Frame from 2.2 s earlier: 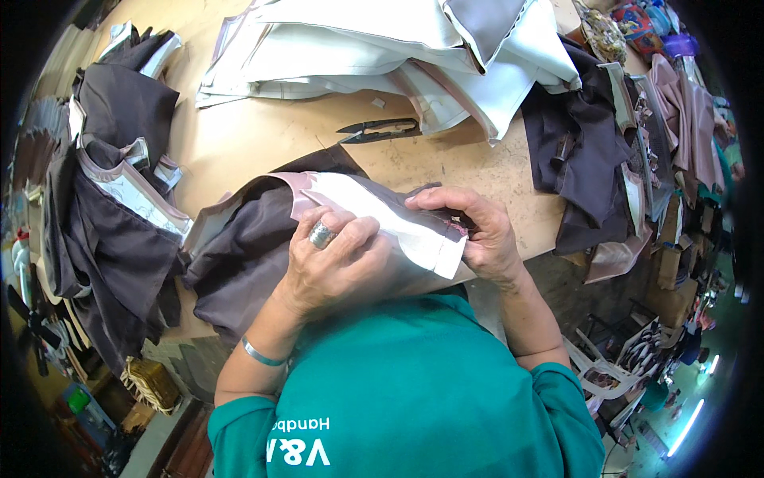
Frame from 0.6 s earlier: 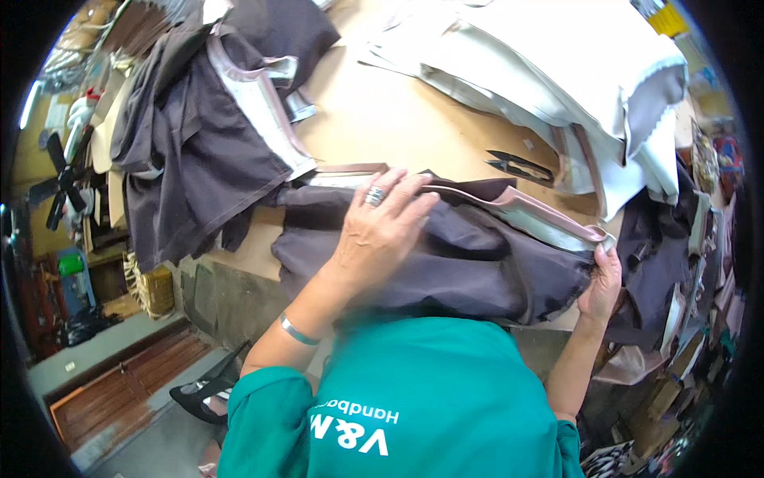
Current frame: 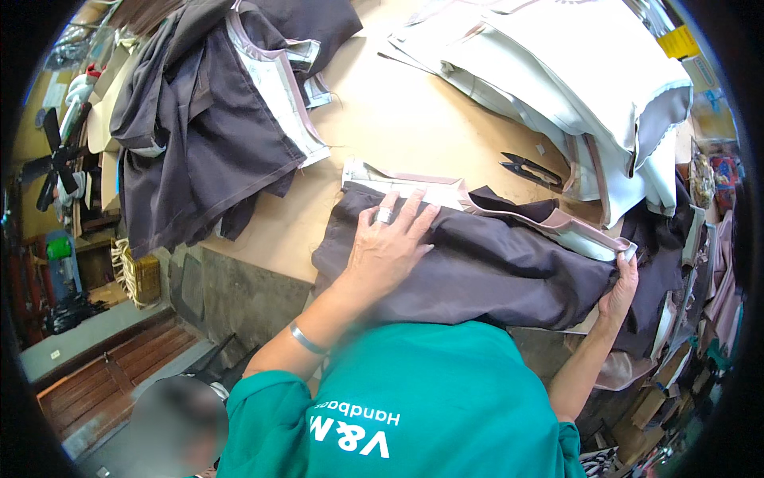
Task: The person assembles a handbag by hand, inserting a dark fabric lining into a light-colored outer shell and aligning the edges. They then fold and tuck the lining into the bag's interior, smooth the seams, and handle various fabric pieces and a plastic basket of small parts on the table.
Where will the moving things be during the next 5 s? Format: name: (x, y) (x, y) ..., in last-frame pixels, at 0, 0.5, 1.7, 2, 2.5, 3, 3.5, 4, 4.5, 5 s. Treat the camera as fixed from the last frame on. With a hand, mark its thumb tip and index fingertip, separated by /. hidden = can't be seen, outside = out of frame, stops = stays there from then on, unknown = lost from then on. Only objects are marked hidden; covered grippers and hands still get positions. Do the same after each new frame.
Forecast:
dark fabric bag lining with pink and white trim: (466, 257) (495, 261) (490, 274) (508, 140) (409, 89) (398, 67) stops
dark fabric bag lining with pink and white trim: (209, 137) (209, 137) (209, 137) (209, 137) (192, 105) (93, 131) (381, 85) (368, 84) (522, 168) (501, 187)
dark fabric bag lining with pink and white trim: hidden hidden hidden hidden hidden hidden (347, 196) (363, 198) (265, 95) (212, 44)
left hand: (425, 248)/(435, 207) (413, 238)/(422, 201) (405, 260)/(408, 218) (351, 162)/(346, 118) (160, 105)/(152, 96) unknown
right hand: (622, 253)/(621, 241) (619, 270)/(624, 250) (611, 258)/(609, 243) unknown

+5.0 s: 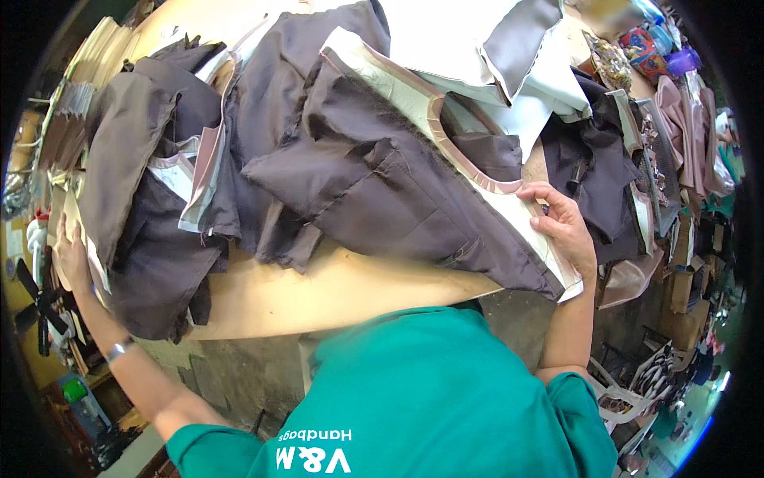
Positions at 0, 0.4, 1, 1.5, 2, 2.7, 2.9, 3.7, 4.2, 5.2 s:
dark fabric bag lining with pink and white trim: (272, 102) (286, 101) (272, 102) (266, 135) stops
dark fabric bag lining with pink and white trim: (406, 179) (360, 274) (351, 249) (391, 283) (366, 293) (367, 295) (342, 314) (352, 310) (355, 317) (343, 303)
left hand: (76, 227)/(65, 216) (311, 169)/(305, 136) (258, 107)/(256, 98) (399, 281)/(375, 250) (309, 274)/(297, 256) (392, 270)/(385, 247) (397, 303)/(401, 292) (399, 284)/(399, 272) (378, 289)/(375, 265) (363, 311)/(362, 288)
right hand: (535, 233)/(520, 205) (536, 370)/(500, 390) (486, 328)/(442, 312) (481, 225)/(435, 206) (462, 263)/(423, 218) (449, 248)/(418, 249) (421, 262)/(392, 254) (380, 262)/(365, 258) (400, 282)/(381, 268) (381, 284)/(374, 271)

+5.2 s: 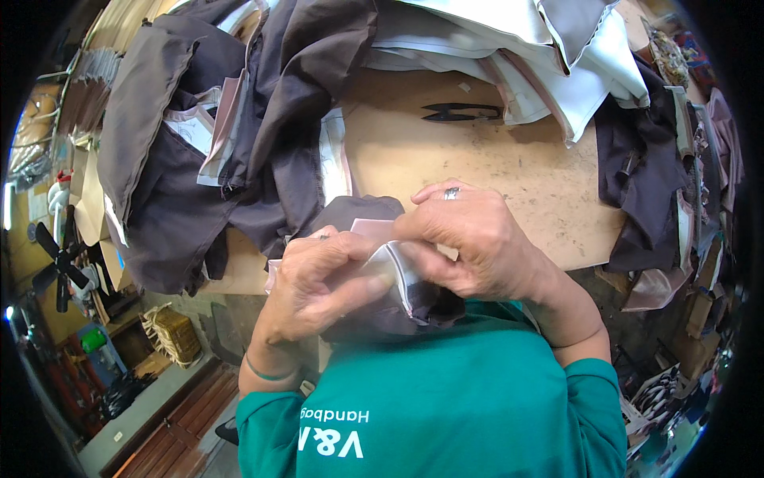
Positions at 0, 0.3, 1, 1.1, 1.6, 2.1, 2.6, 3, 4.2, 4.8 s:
dark fabric bag lining with pink and white trim: (364, 269) (361, 270) (364, 263) (365, 262) (367, 251) (354, 236) (349, 231) (352, 232) (357, 219) (356, 221)
left hand: (383, 284)/(385, 258) (384, 257)/(382, 238) (396, 260)/(390, 245) (398, 260)/(393, 243) (409, 236)/(402, 219) (403, 223)/(402, 211) (405, 216)/(402, 202) (407, 215)/(405, 204) (405, 228)/(393, 210) (396, 249)/(390, 234)
right hand: (407, 257)/(401, 241) (401, 233)/(385, 220) (401, 237)/(386, 223) (401, 235)/(385, 221) (435, 226)/(430, 198) (429, 217)/(425, 200) (431, 216)/(422, 199) (430, 211)/(424, 195) (441, 214)/(443, 198) (421, 248)/(428, 231)

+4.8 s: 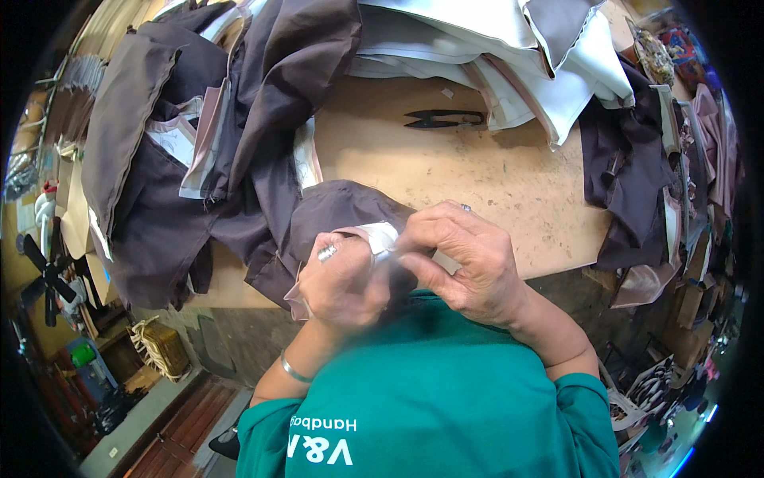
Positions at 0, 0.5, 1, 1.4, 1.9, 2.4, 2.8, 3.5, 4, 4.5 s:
dark fabric bag lining with pink and white trim: (340, 233) (345, 231) (342, 229) (355, 229) (383, 230) (439, 210) (435, 209) (419, 202) (415, 203) (395, 202)
glue-crusted flat cover: (653, 56) (653, 56) (653, 56) (653, 56) (653, 56) (659, 59) (651, 55) (615, 30) stops
brown-orange glue cup: hidden hidden hidden hidden hidden (633, 62) (633, 62) (635, 62) (646, 66) (636, 163)
left hand: (381, 260)/(375, 245) (390, 272)/(391, 258) (386, 259)/(396, 241) (383, 257)/(385, 243) (416, 244)/(413, 226) (480, 211)/(484, 202) (485, 197)/(484, 190) (473, 190)/(469, 188) (469, 185)/(465, 183) (452, 159)/(448, 151)
right hand: (407, 259)/(414, 241) (402, 260)/(404, 250) (426, 257)/(421, 244) (432, 224)/(432, 223) (551, 232)/(546, 223) (666, 77)/(675, 72) (659, 64)/(662, 59) (632, 49)/(648, 36) (638, 64)/(652, 37) (632, 185)/(650, 119)

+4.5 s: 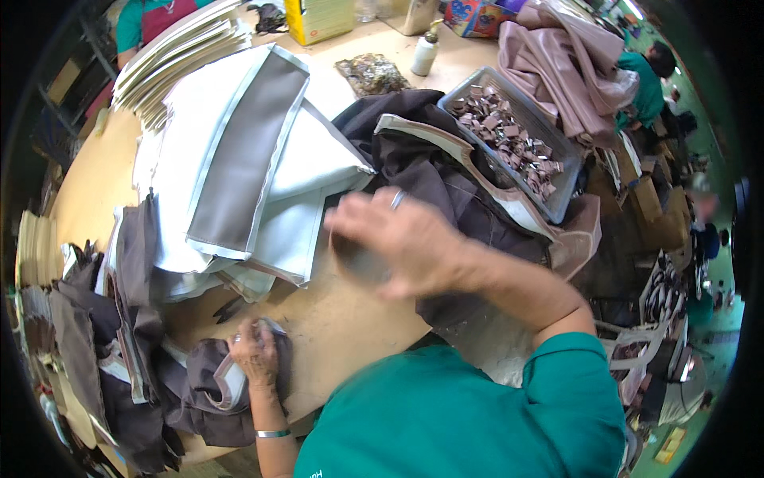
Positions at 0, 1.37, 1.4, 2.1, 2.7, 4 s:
dark fabric bag lining with pink and white trim: (221, 385) (207, 400) (206, 402) (209, 388) (219, 392) (219, 392)
brown-orange glue cup: (364, 253) (352, 289) (349, 290) (352, 293) (351, 294) (363, 291)
small glue applicator stick: hidden (364, 271) (364, 271) hidden hidden (382, 298)
left hand: (261, 326)/(255, 322) (230, 359)/(224, 352) (231, 360)/(225, 354) (244, 349)/(238, 343) (362, 325)/(328, 271) (364, 321)/(331, 266)
right hand: (372, 275)/(337, 212) (371, 274)/(361, 251) (369, 275)/(359, 253) (362, 271)/(361, 266) (372, 277)/(369, 268) (402, 298)/(396, 293)

